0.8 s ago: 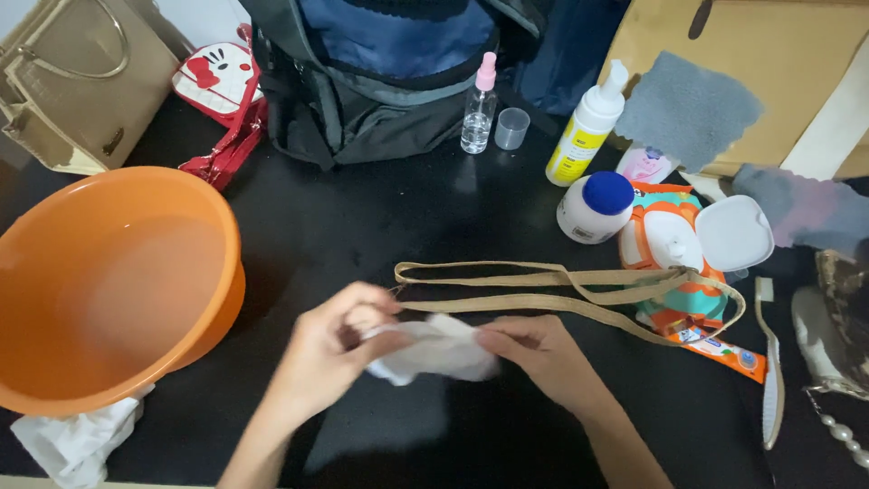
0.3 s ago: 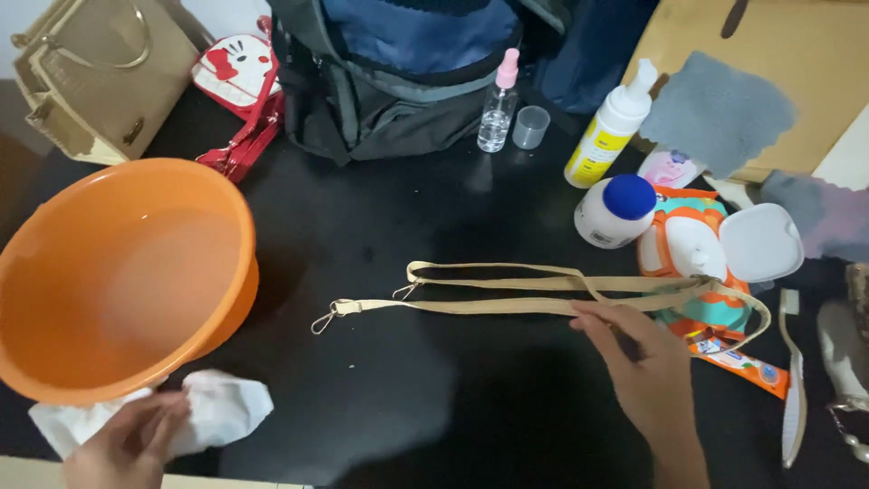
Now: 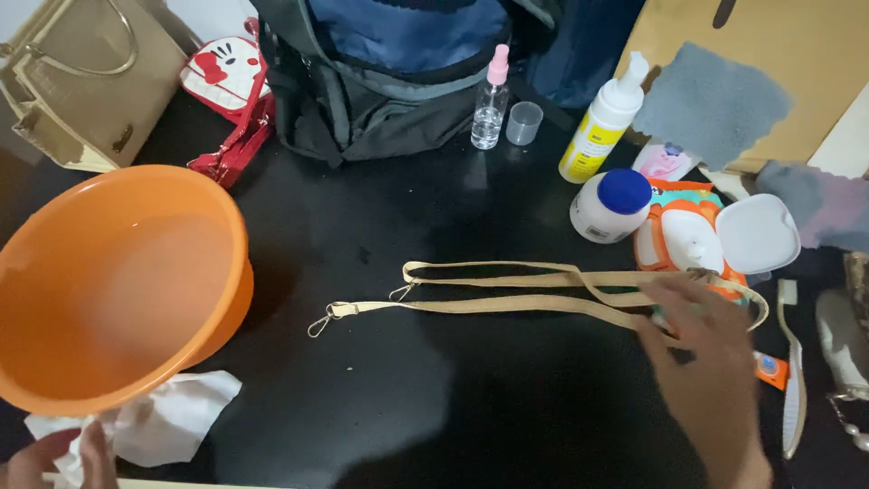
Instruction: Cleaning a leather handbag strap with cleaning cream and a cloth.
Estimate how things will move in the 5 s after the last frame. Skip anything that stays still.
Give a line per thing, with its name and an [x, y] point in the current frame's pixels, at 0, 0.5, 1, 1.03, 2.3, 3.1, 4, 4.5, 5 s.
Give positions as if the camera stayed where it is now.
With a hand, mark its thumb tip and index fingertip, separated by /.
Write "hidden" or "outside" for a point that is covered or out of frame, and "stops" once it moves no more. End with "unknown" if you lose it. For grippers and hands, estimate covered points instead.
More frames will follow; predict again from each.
beige handbag strap: [550, 296] [550, 296] [549, 266] [543, 260] [500, 300] [493, 297] [464, 300] [471, 284] [480, 307]
left hand: [97, 415]/[90, 430] [418, 327]/[413, 279] [388, 251]/[388, 233] [383, 237]/[382, 219] [352, 348]/[352, 316] [361, 287]/[346, 262] [357, 252]/[337, 237] [346, 290]/[336, 255] [365, 310]/[370, 286]
right hand: [642, 322]/[647, 288] [724, 306]/[717, 247] [698, 290]/[704, 273] [695, 288]/[703, 270] [588, 337]/[581, 308] [584, 331]/[575, 298] [451, 306]/[448, 283] [475, 293]/[472, 275] [543, 343]/[531, 286]

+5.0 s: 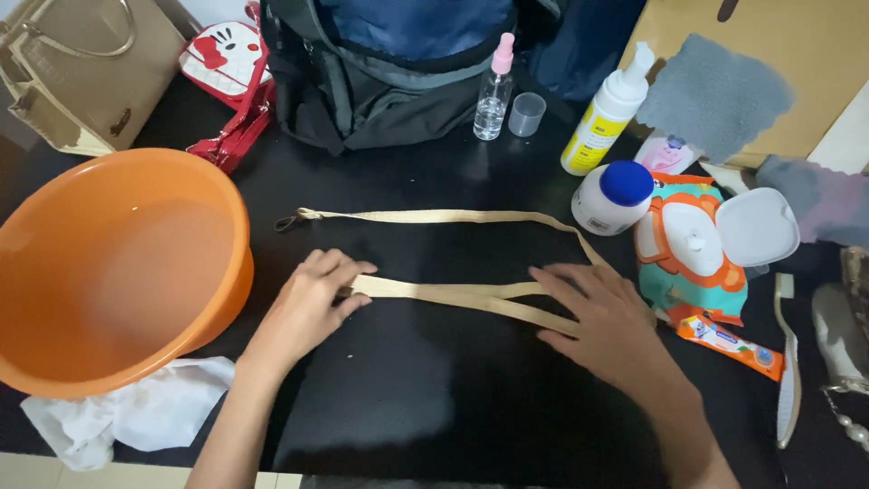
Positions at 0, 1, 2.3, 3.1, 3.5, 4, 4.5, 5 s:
left hand: [366, 299]/[371, 276] [321, 288]/[326, 274] [483, 371]/[477, 297] [505, 366]/[504, 301] [499, 330]/[502, 293] [505, 343]/[510, 338] [491, 331]/[495, 327] [502, 354]/[506, 348]
right hand: [543, 335]/[532, 278] [592, 323]/[585, 325] [575, 334]/[567, 291] [493, 382]/[507, 298] [499, 357]/[509, 284] [622, 311]/[660, 292] [709, 358]/[736, 327] [683, 322]/[681, 309]

